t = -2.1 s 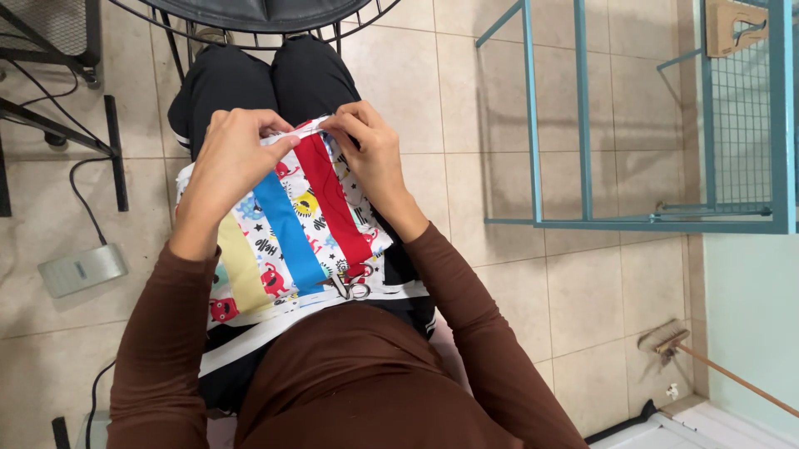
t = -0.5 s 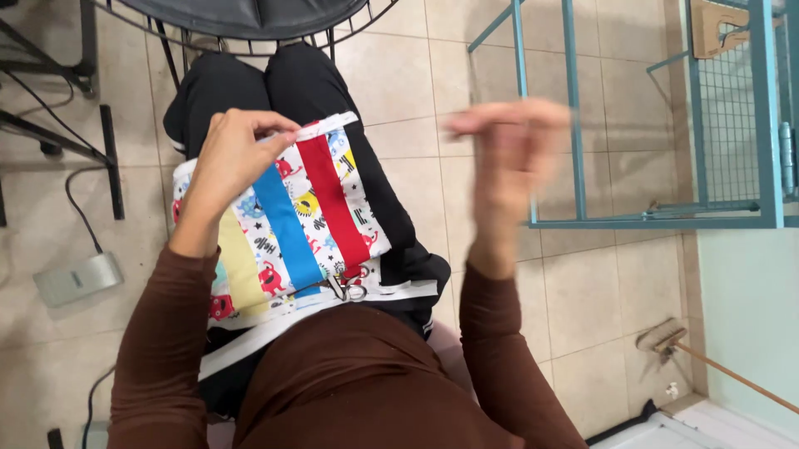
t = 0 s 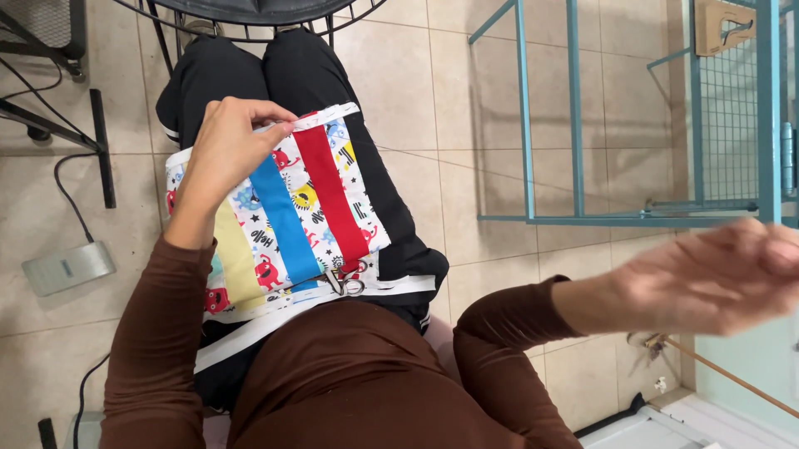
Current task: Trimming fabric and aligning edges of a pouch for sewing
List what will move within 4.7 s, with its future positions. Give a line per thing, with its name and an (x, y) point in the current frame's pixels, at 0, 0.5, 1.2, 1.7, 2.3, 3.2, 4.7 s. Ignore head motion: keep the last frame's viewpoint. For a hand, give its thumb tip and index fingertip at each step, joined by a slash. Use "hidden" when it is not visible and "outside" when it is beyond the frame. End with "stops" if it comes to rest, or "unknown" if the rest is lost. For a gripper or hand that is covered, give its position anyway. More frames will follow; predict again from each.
sewing needle with thread: hidden hidden (297, 124) (294, 128) (300, 130) hidden (263, 138)
left hand: (288, 122)/(295, 129) (285, 129)/(285, 129) (272, 134)/(271, 124) (271, 138)/(276, 134) (289, 145)/(295, 137) (269, 128)/(271, 132) (247, 146)/(252, 137)
right hand: outside/(788, 267) (353, 131)/(350, 122) (315, 125)/(306, 123) (308, 128)/(300, 125) (306, 140)/(300, 124) (669, 145)/(687, 128) (279, 135)/(267, 133)

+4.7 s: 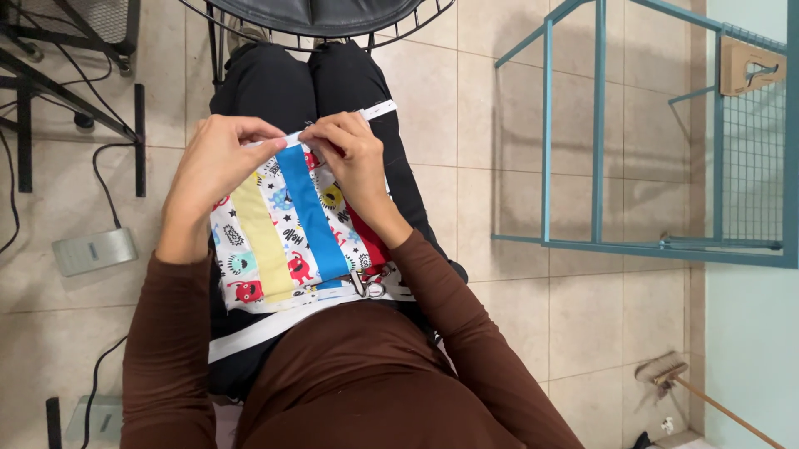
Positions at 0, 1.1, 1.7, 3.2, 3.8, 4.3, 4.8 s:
sewing needle with thread: (296, 138) hidden (708, 163) (270, 145) hidden hidden hidden
left hand: (279, 145)/(284, 136) (275, 141)/(284, 133) (267, 139)/(272, 141) (260, 159)/(265, 149) (255, 156)/(259, 148) (249, 159)/(254, 150) (252, 155)/(257, 159)
right hand: (310, 137)/(301, 134) (451, 125)/(445, 119) (687, 170)/(684, 158) (286, 144)/(275, 143) (311, 147)/(298, 138) (603, 121)/(605, 115) (455, 92)/(467, 85)

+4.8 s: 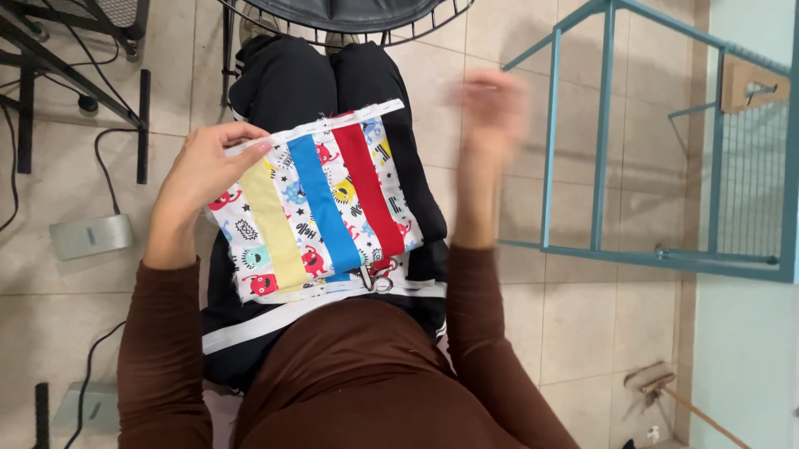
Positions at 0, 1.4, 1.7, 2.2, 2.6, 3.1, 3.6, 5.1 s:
sewing needle with thread: hidden (262, 142) (262, 144) (260, 143) hidden hidden hidden (236, 151)
left hand: (266, 143)/(270, 148) (252, 160)/(251, 151) (249, 159)/(256, 150) (259, 155)/(264, 144) (251, 150)/(252, 145) (238, 149)/(240, 150) (220, 159)/(221, 161) (233, 164)/(235, 152)
right hand: (473, 88)/(485, 82) (276, 141)/(271, 142) (273, 143)/(271, 141) (264, 149)/(259, 139) (300, 120)/(291, 117) (543, 77)/(541, 75) (260, 139)/(255, 138) (245, 154)/(240, 148)

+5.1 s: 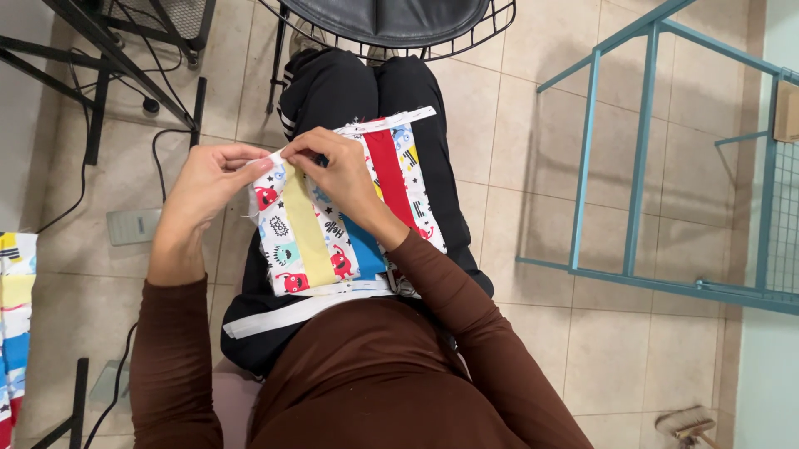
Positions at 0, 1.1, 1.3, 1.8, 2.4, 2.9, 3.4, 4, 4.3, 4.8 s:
sewing needle with thread: (278, 155) hidden hidden (263, 157) (260, 160) (250, 169) (250, 165) (251, 161) (252, 162) (246, 165)
left hand: (274, 167)/(277, 156) (253, 161)/(256, 161) (245, 170)/(246, 166) (240, 169)/(239, 168) (243, 171)/(249, 167) (253, 170)/(257, 163) (227, 174)/(229, 171) (222, 173)/(227, 172) (226, 173)/(229, 172) (234, 174)/(237, 171)
right hand: (286, 158)/(283, 153) (496, 109)/(498, 106) (318, 143)/(312, 140) (276, 156)/(269, 155) (271, 160)/(265, 160) (255, 172)/(249, 167) (433, 88)/(430, 83) (267, 158)/(258, 159) (268, 157)/(261, 158) (258, 164)/(253, 163)

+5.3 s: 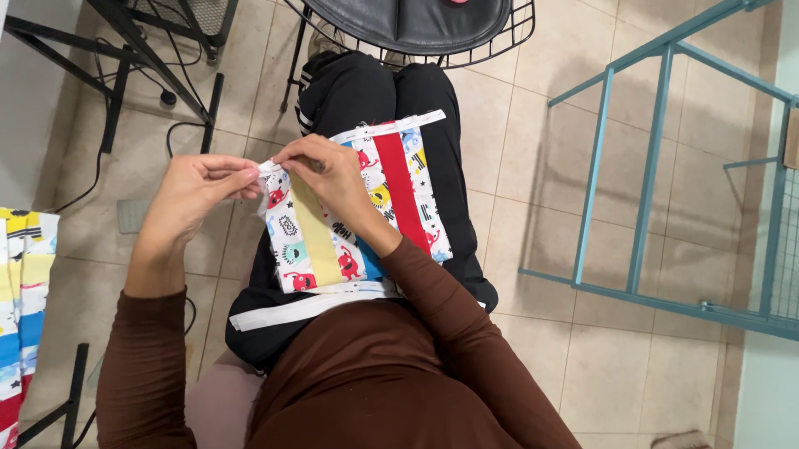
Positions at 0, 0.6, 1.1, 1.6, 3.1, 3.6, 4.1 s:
left hand: (257, 173)/(261, 169) (253, 165)/(252, 159) (245, 167)/(244, 170) (250, 167)/(249, 169) (257, 172)/(260, 165) (248, 170)/(248, 167) (242, 170)/(242, 169)
right hand: (280, 162)/(276, 160) (274, 153)/(264, 146) (396, 95)/(392, 88) (302, 147)/(295, 145) (263, 177)/(256, 171) (332, 119)/(324, 114) (401, 85)/(398, 79)

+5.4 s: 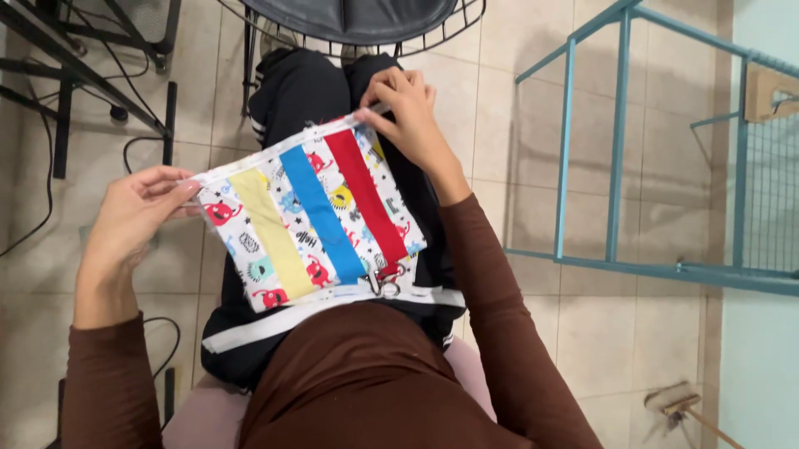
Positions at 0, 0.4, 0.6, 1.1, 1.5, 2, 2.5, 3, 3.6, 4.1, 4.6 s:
striped monster-print fabric pouch: (315, 210) (348, 200) (345, 205) (344, 206) (341, 207) (340, 212) (340, 214) (341, 212) (339, 208) (338, 198) (336, 197)
left hand: (198, 186)/(201, 179) (256, 128)/(255, 127) (255, 115)/(265, 118) (260, 123)/(249, 111) (301, 115)/(292, 106) (319, 131)/(320, 124) (346, 131)/(347, 122) (342, 132)/(343, 122) (372, 124)/(375, 119) (367, 113)/(361, 135) (395, 120)/(377, 125)
right hand: (357, 111)/(364, 107) (428, 108)/(438, 98) (380, 102)/(380, 95) (276, 129)/(280, 124) (352, 97)/(351, 95) (332, 128)/(333, 123) (373, 119)/(373, 119) (397, 115)/(396, 115) (389, 122)/(390, 120) unknown

